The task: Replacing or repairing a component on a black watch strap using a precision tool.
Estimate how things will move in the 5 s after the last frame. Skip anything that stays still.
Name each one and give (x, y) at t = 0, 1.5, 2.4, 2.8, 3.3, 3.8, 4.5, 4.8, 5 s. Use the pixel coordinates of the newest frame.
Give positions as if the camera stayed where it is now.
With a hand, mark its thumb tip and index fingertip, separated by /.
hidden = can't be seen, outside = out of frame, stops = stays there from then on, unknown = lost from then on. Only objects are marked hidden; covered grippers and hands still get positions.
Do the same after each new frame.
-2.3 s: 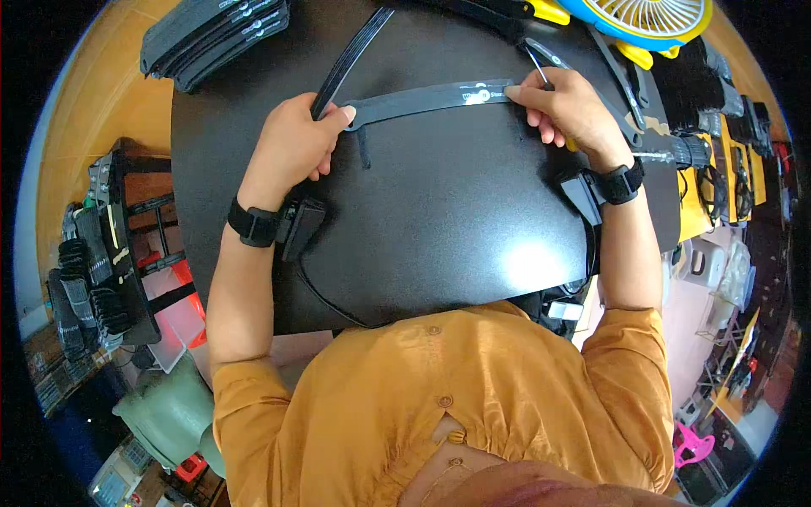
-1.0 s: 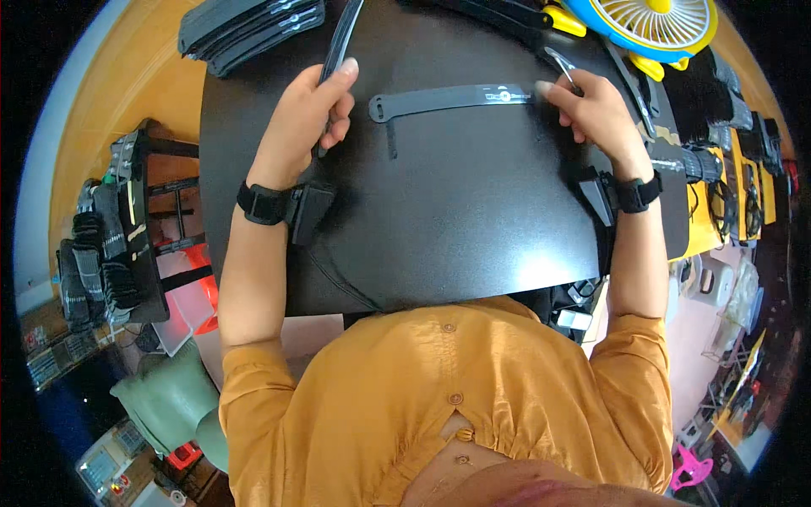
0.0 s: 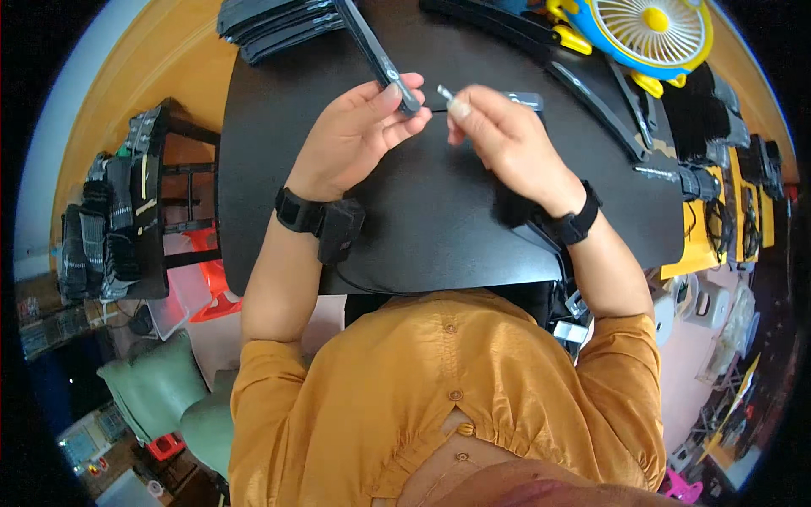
yellow-handled screwdriver: (449, 98) (439, 115) (440, 112) (483, 157) (433, 121) (471, 165) (493, 124) (517, 107) (500, 116)
bunch of gray straps: (374, 51) (382, 61) (385, 68) (381, 71) (401, 62) (397, 63) (411, 77) (446, 59) (424, 64)
gray hook-and-loop strap with logo: hidden hidden hidden hidden hidden hidden hidden (464, 92) (446, 110)
left hand: (386, 89)/(414, 83) (396, 92)/(422, 91) (423, 110)/(423, 133) (416, 118)/(418, 148) (413, 105)/(411, 138) (411, 109)/(415, 145) (432, 119)/(430, 153) (445, 122)/(442, 155) (432, 113)/(442, 138)
right hand: (460, 109)/(460, 128) (445, 128)/(423, 95) (451, 126)/(427, 98) (462, 111)/(428, 91) (440, 133)/(417, 104) (452, 127)/(429, 96) (452, 114)/(441, 102) (486, 86)/(471, 94) (460, 104)/(452, 105)

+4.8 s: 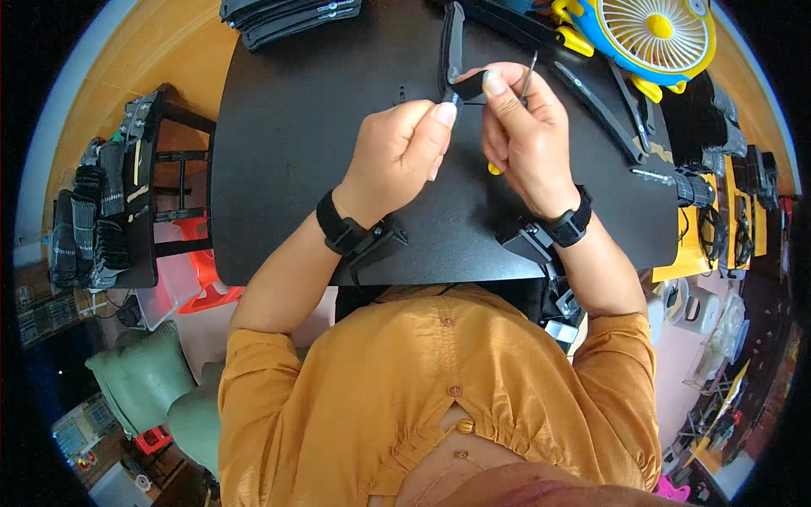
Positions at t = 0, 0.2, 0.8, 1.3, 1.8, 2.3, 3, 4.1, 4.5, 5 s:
yellow-handled screwdriver: (521, 104) (504, 112) (541, 137) (611, 123) (548, 98) (468, 79) hidden (501, 183) (477, 149) (439, 109)
bunch of gray straps: (451, 53) (428, 58) (495, 100) (451, 138) (395, 126) (342, 25) (404, 58) (308, 125) stops
gray hook-and-loop strap with logo: (469, 86) (450, 103) (527, 76) (567, 84) (488, 70) (378, 38) (455, 63) (369, 34) (398, 27) (386, 41)
left hand: (448, 114)/(443, 148) (435, 105)/(444, 132) (470, 148)/(466, 159) (428, 199)/(440, 208) (424, 141)/(448, 177) (395, 54)/(404, 71) (403, 85)/(404, 86) (412, 110)/(428, 85) (422, 79)/(448, 63) (395, 74)/(438, 73)
right hand: (491, 81)/(475, 89) (465, 97)/(455, 98) (568, 43)/(540, 46) (649, 60)/(651, 68) (509, 149)/(496, 127) (439, 87)/(435, 95) (500, 73)/(497, 70) (479, 94)/(469, 123) (453, 73)/(440, 104) (448, 110)/(440, 125)

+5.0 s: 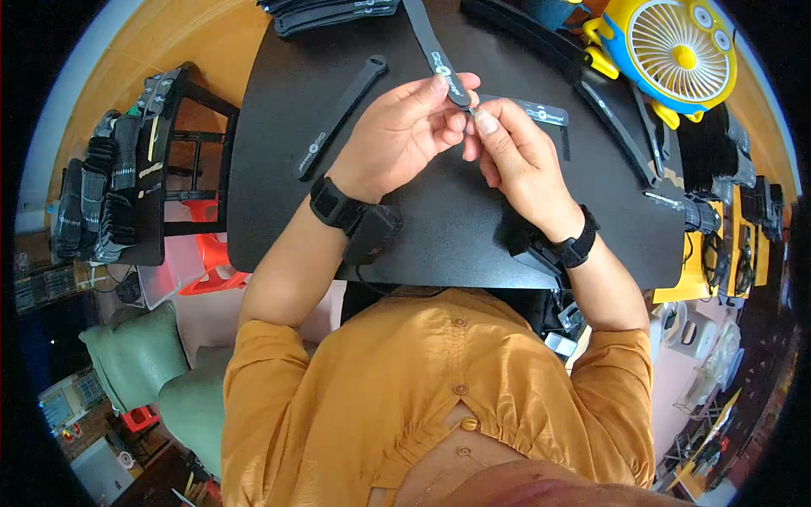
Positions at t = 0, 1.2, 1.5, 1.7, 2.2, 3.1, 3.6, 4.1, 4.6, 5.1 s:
yellow-handled screwdriver: (473, 117) (501, 175) (501, 178) (497, 177) (467, 114) (498, 174) (469, 115) stops
gray hook-and-loop strap with logo: (428, 44) (434, 50) (434, 50) (429, 50) (422, 49) (415, 73) (409, 76) (412, 79) (421, 76) (436, 64)
left hand: (434, 78)/(474, 81) (432, 81)/(474, 90) (433, 83)/(473, 91) (433, 84)/(467, 91) (426, 76)/(459, 82) (443, 87)/(455, 117) (442, 89)/(464, 105) (445, 92)/(461, 113) (450, 87)/(464, 122) (470, 106)/(453, 109)
right hand: (482, 119)/(471, 132) (483, 116)/(466, 138) (480, 118)/(466, 140) (476, 119)/(465, 132) (475, 124)/(463, 128) (483, 124)/(467, 141) (476, 124)/(465, 136) (481, 129)/(482, 123) (479, 126)/(463, 94) (485, 125)/(471, 97)

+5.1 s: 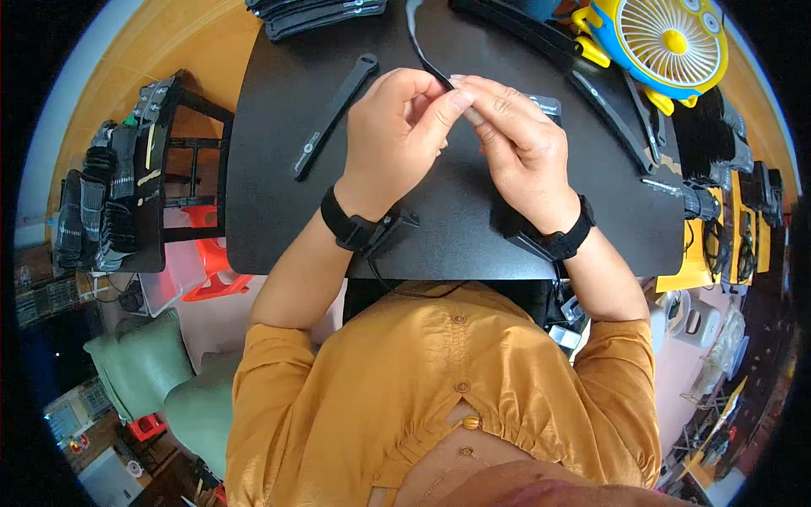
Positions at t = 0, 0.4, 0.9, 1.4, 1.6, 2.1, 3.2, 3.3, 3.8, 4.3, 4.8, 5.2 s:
yellow-handled screwdriver: (461, 104) (460, 108) (459, 108) (489, 106) (503, 113) (509, 119) (502, 103) (506, 102) (513, 76) (497, 78) (503, 84) (504, 83)
gray hook-and-loop strap with logo: (423, 58) (428, 64) (437, 71) (456, 73) (462, 74) (459, 74) (450, 73) (455, 75) (468, 51) (451, 55) (457, 54) (469, 48)
left hand: (459, 98)/(443, 102) (449, 99)/(440, 100) (451, 99)/(439, 100) (429, 79)/(431, 100) (446, 92)/(444, 105) (460, 102)/(453, 105) (461, 95)/(446, 101) (474, 103)/(462, 105) (474, 67)/(455, 65) (443, 55)/(451, 65) (452, 60)/(456, 70) (453, 59)/(462, 69)
right hand: (475, 117)/(459, 88) (475, 120)/(457, 98) (467, 126)/(450, 100) (464, 109)/(454, 87) (464, 113)/(460, 91) (478, 107)/(471, 95) (467, 94)/(461, 87) (470, 90)/(463, 87) (488, 68)/(485, 53) (456, 69)/(459, 63) (465, 62)/(460, 60) (467, 61)/(468, 68)

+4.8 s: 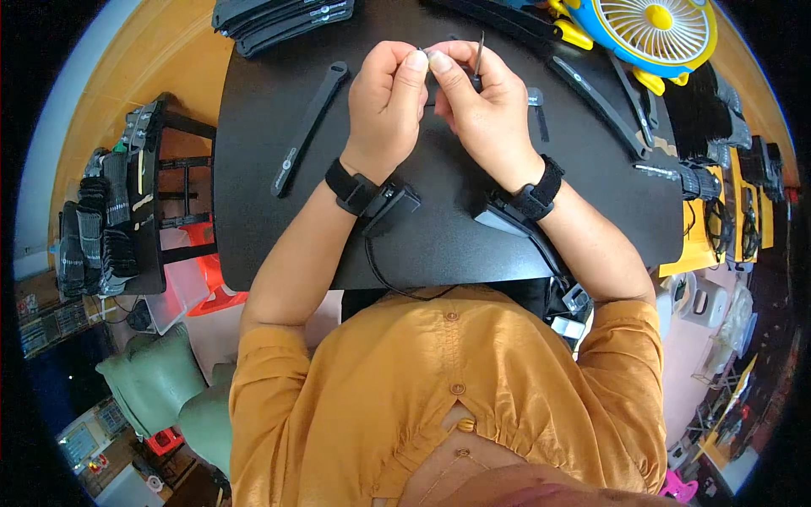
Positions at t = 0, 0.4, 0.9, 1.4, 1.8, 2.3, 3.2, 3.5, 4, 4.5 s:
yellow-handled screwdriver: (478, 80) (478, 79) (482, 81) (473, 99) (483, 72) (478, 77) (480, 73) (486, 69) (490, 69) (529, 61)
gray hook-and-loop strap with logo: (426, 53) (438, 46) (434, 46) (439, 45) (442, 41) (453, 42) (421, 44) (441, 50) (439, 46) (498, 28)
left hand: (420, 60)/(427, 70) (422, 59)/(433, 68) (428, 60)/(435, 67) (431, 62)/(434, 68) (441, 60)/(435, 68) (428, 58)/(433, 71) (431, 60)/(430, 75) (435, 59)/(438, 73) (432, 54)/(444, 78) (454, 81)/(455, 99)
right hand: (434, 61)/(431, 59) (436, 60)/(439, 66) (443, 57)/(439, 58) (450, 51)/(439, 65) (450, 51)/(450, 57) (445, 50)/(435, 62) (443, 52)/(434, 60) (453, 40)/(446, 51) (444, 50)/(442, 48) (516, 10)/(512, 4)

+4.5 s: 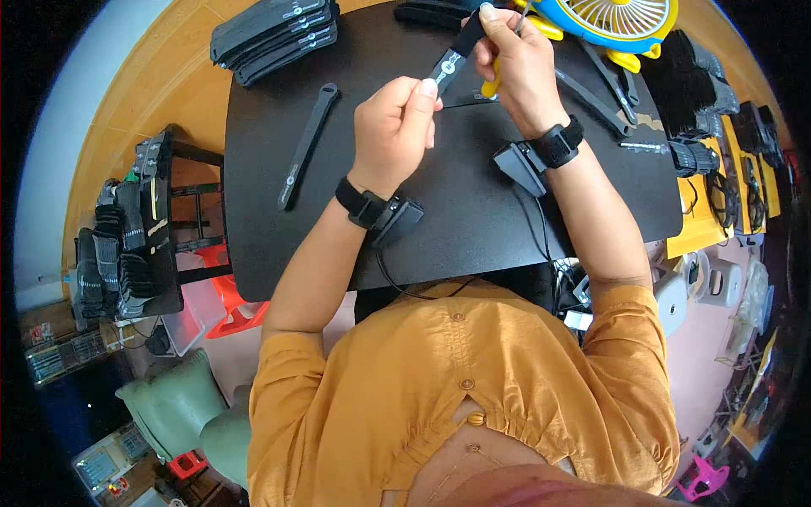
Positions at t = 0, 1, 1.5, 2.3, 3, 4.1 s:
yellow-handled screwdriver: (503, 61) (508, 88) (461, 103) (655, 127) (566, 167) (565, 114)
gray hook-and-loop strap with logo: (470, 34) (485, 45) (430, 66) (694, 76) (479, 156) (452, 110)
gray hook-and-loop strap with logo: (446, 70) (468, 90) (394, 54) (234, 126) (390, 128) (376, 93)
left hand: (432, 87)/(437, 104) (454, 117)/(463, 128) (421, 96)/(418, 82) (245, 129)/(264, 127) (416, 163)/(411, 166) (392, 120)/(373, 128)
right hand: (482, 15)/(481, 10) (504, 9)/(481, 15) (425, 72)/(423, 94) (702, 68)/(691, 79) (600, 104)/(524, 133) (530, 104)/(538, 115)

